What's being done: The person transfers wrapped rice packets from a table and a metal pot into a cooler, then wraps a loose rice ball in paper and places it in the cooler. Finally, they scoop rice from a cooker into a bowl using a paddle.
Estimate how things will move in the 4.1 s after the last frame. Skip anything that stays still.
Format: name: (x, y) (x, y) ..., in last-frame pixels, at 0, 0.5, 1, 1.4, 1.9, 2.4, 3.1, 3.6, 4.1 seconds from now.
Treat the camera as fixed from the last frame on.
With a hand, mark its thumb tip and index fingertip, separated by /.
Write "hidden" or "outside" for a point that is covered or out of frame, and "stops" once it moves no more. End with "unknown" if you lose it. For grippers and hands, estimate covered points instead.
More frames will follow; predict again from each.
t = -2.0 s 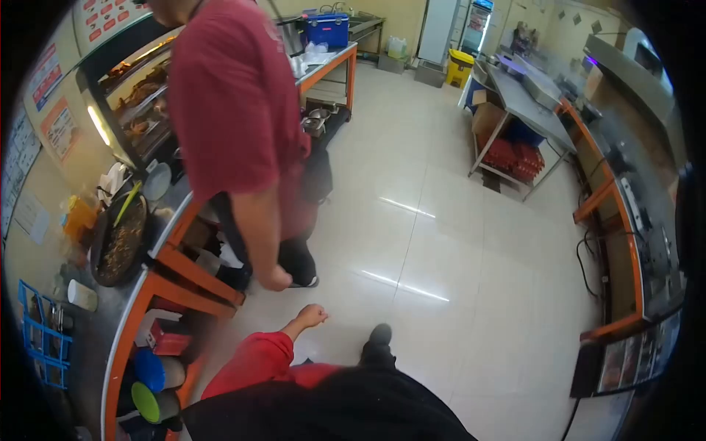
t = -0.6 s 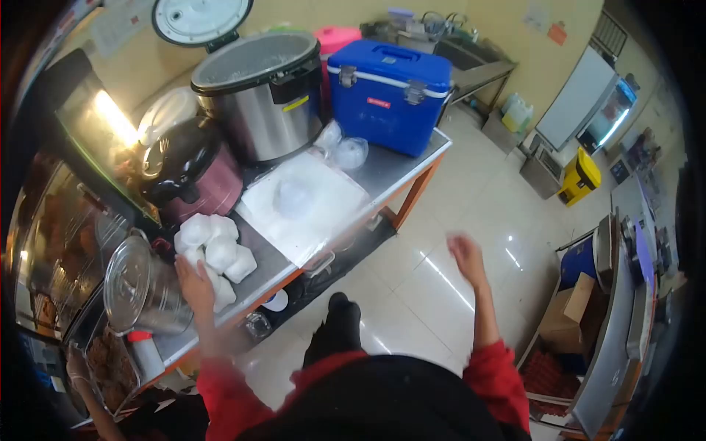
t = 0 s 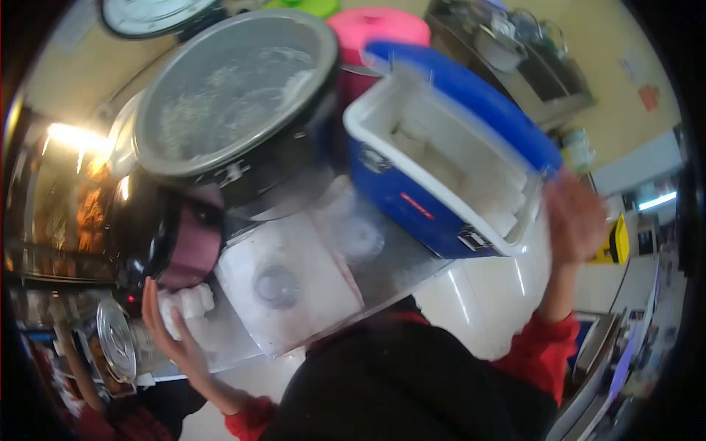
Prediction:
blue cooler lid with white underside: (469, 101) (513, 79) (515, 63) stops
round steel pot lid: (116, 340) (116, 340) (116, 340) (116, 340) (116, 333) (119, 380) (253, 260) (249, 267) (252, 267)
pair of white wrapped rice packets: hidden (497, 209) (497, 209) (497, 209) (497, 209) (497, 209) (497, 209) (486, 202) (485, 202)
left hand: (172, 306)/(153, 283) (435, 176)/(441, 155) (432, 178)/(433, 167) (434, 182)/(435, 163) (114, 353)/(101, 354) (92, 388)/(94, 383) (246, 265)/(242, 261) (247, 279)/(241, 272) (286, 275)/(279, 251)
right hand: (545, 188)/(551, 180) (579, 47)/(585, 33) (517, 231)/(476, 194) (512, 241)/(476, 208) (493, 227)/(479, 179) (236, 392)/(205, 356) (517, 230)/(521, 197) (496, 231)/(468, 202) (492, 223)/(461, 195)

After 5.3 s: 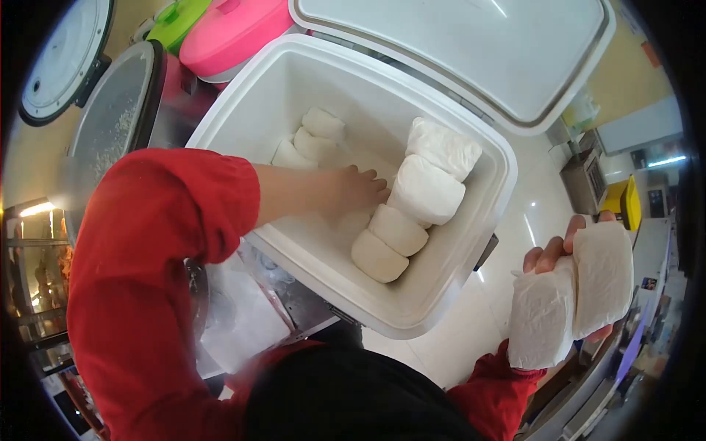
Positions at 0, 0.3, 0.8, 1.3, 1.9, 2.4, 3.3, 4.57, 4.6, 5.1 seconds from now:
pair of white wrapped rice packets: (574, 295) (569, 354) (140, 392) (101, 377) (132, 371) hidden hidden hidden hidden hidden
pair of white wrapped rice packets: (355, 198) (325, 178) (87, 393) (109, 401) (103, 358) (126, 352) (135, 344) (129, 343) (129, 343) hidden
left hand: (331, 227)/(380, 197) (283, 223)/(334, 136) (100, 411)/(71, 386) (114, 413)/(96, 398) (110, 375)/(91, 356) (126, 366)/(112, 342) (133, 361)/(126, 345) (123, 352)/(116, 336) (123, 352)/(116, 335) (112, 350)/(113, 344)
right hand: (592, 353)/(605, 200) (589, 388)/(606, 269) (137, 414)/(113, 345) (110, 382)/(92, 372) (138, 386)/(136, 377) (104, 360)/(97, 350) (118, 354)/(113, 347) (133, 370)/(129, 363) (136, 371)/(133, 364) (355, 213)/(353, 173)

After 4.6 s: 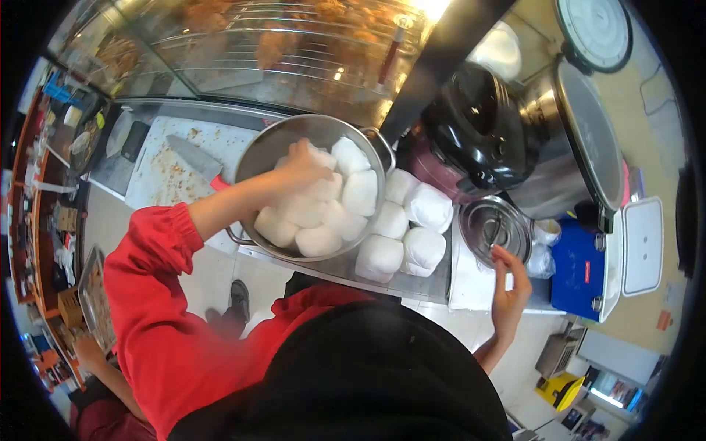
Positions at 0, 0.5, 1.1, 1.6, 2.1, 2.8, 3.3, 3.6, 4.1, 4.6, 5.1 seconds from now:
white wrapped rice packet: hidden hidden (608, 281) (621, 294) (356, 168) (281, 211) hidden hidden hidden hidden hidden
white wrapped rice packet: hidden hidden hidden hidden hidden hidden hidden hidden (591, 290) (594, 290) (612, 305)
left hand: (332, 179)/(303, 141) (298, 151)/(271, 140) (331, 170)/(295, 138) (316, 193)/(267, 154) (212, 197)/(179, 154) (279, 158)/(283, 124) (311, 151)/(301, 128) (289, 137)/(276, 128) (290, 135)/(275, 122) (287, 141)/(274, 126) (327, 158)/(321, 151)
right hand: (501, 262)/(498, 251) (618, 284)/(622, 277) (602, 291)/(618, 271) (616, 293)/(631, 282) (351, 180)/(353, 127) (254, 212)/(259, 181) (614, 291)/(617, 285) (603, 302)/(612, 289) (586, 309)/(586, 284) (591, 305)/(589, 283) (602, 315)/(608, 295)

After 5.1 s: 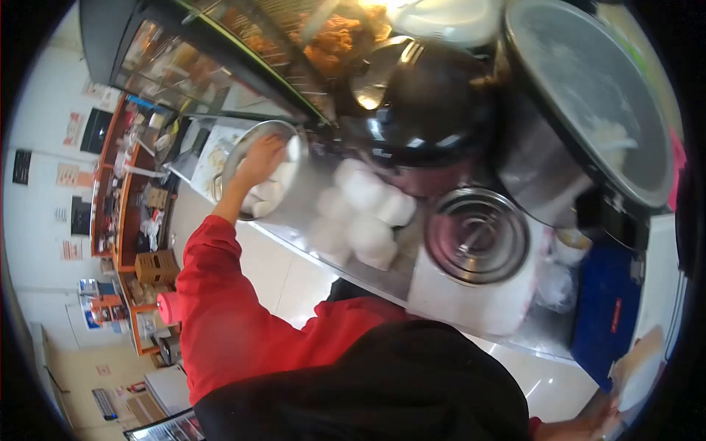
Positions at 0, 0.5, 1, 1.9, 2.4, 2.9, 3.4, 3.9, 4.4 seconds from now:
round steel pot lid: (477, 236) (477, 236) (477, 236) (477, 236) (477, 236) (484, 237) (240, 172) (260, 166) (260, 166)
white wrapped rice packet: (640, 377) (247, 138) (264, 141) (260, 137) (271, 137) (267, 135) hidden hidden hidden
left hand: (283, 153)/(284, 148) (277, 172)/(282, 161) (241, 183)/(254, 154) (260, 175)/(260, 144) (261, 170)/(256, 138) (264, 185)/(264, 152) (169, 155)/(175, 131) (222, 205)/(217, 174) (605, 360)/(625, 345)
right hand: (618, 389)/(641, 359) (250, 153)/(240, 144) (260, 150)/(259, 130) (257, 165)/(256, 136) (269, 163)/(274, 132) (484, 230)/(497, 228) (246, 188)/(230, 152) (295, 240)/(292, 197) unknown

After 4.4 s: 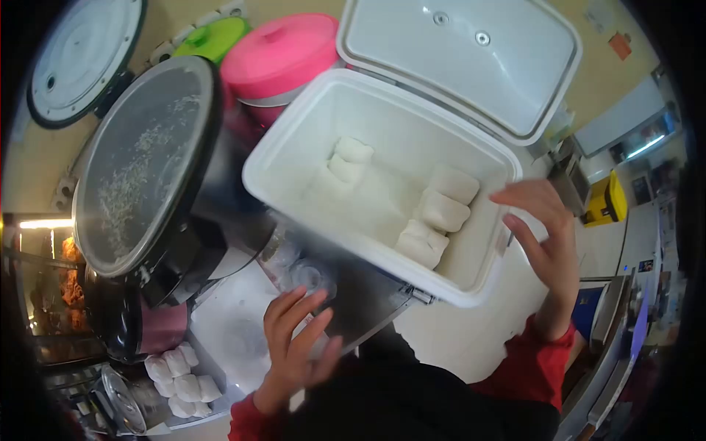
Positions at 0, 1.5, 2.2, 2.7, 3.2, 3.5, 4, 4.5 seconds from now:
white wrapped rice packet: (190, 387) (190, 387) (191, 381) (226, 386) (371, 189) (352, 222) (356, 221) (361, 219)
white wrapped rice packet: hidden hidden (174, 407) (152, 367) (172, 383) (233, 318) (268, 130) (366, 192)
left hand: (336, 337)/(328, 308) (186, 382)/(158, 385) (201, 394)/(172, 390) (168, 366)/(146, 361) (161, 388)/(156, 365) (227, 370)/(216, 288) (304, 161)/(246, 142) (195, 344)/(188, 324)
right hand: (507, 218)/(500, 197) (385, 257)/(351, 231) (185, 388)/(193, 369) (232, 400)/(225, 364) (370, 204)/(364, 176) (353, 236)/(352, 210) (341, 110)/(326, 128) (371, 206)/(367, 179)

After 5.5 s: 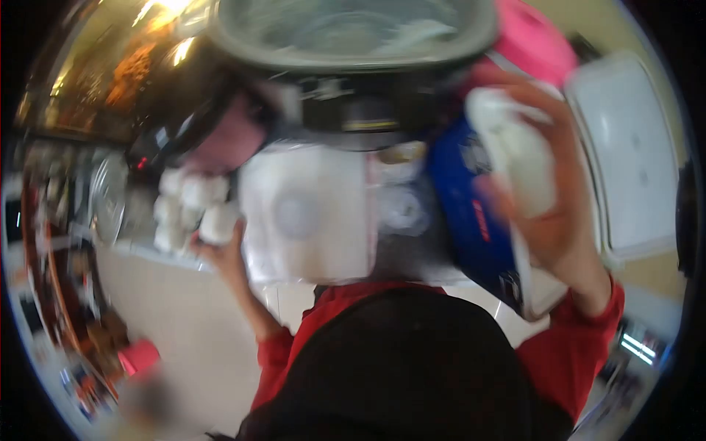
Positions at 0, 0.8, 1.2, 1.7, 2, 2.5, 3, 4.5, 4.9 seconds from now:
white wrapped rice packet: (218, 224) (536, 172) (509, 181) (520, 184) (529, 186) (552, 192) stops
white wrapped rice packet: (169, 237) (169, 237) (169, 237) (165, 235) (159, 239) (494, 292) (595, 189) (522, 182) (527, 179)
left hand: (238, 221)/(196, 227) (311, 206)/(255, 167) (171, 252)/(159, 265) (179, 226)/(158, 242) (171, 236)/(146, 244) (466, 300)/(465, 213) (522, 227)/(538, 203) (444, 271)/(468, 234) (478, 284)/(504, 253)
right hand: (501, 177)/(521, 89) (537, 187)/(554, 167) (505, 190)/(516, 179) (522, 178)/(517, 167) (562, 152)/(557, 124) (490, 312)/(448, 221) (599, 195)/(599, 172) (494, 211)/(519, 177) (516, 233)/(523, 227)

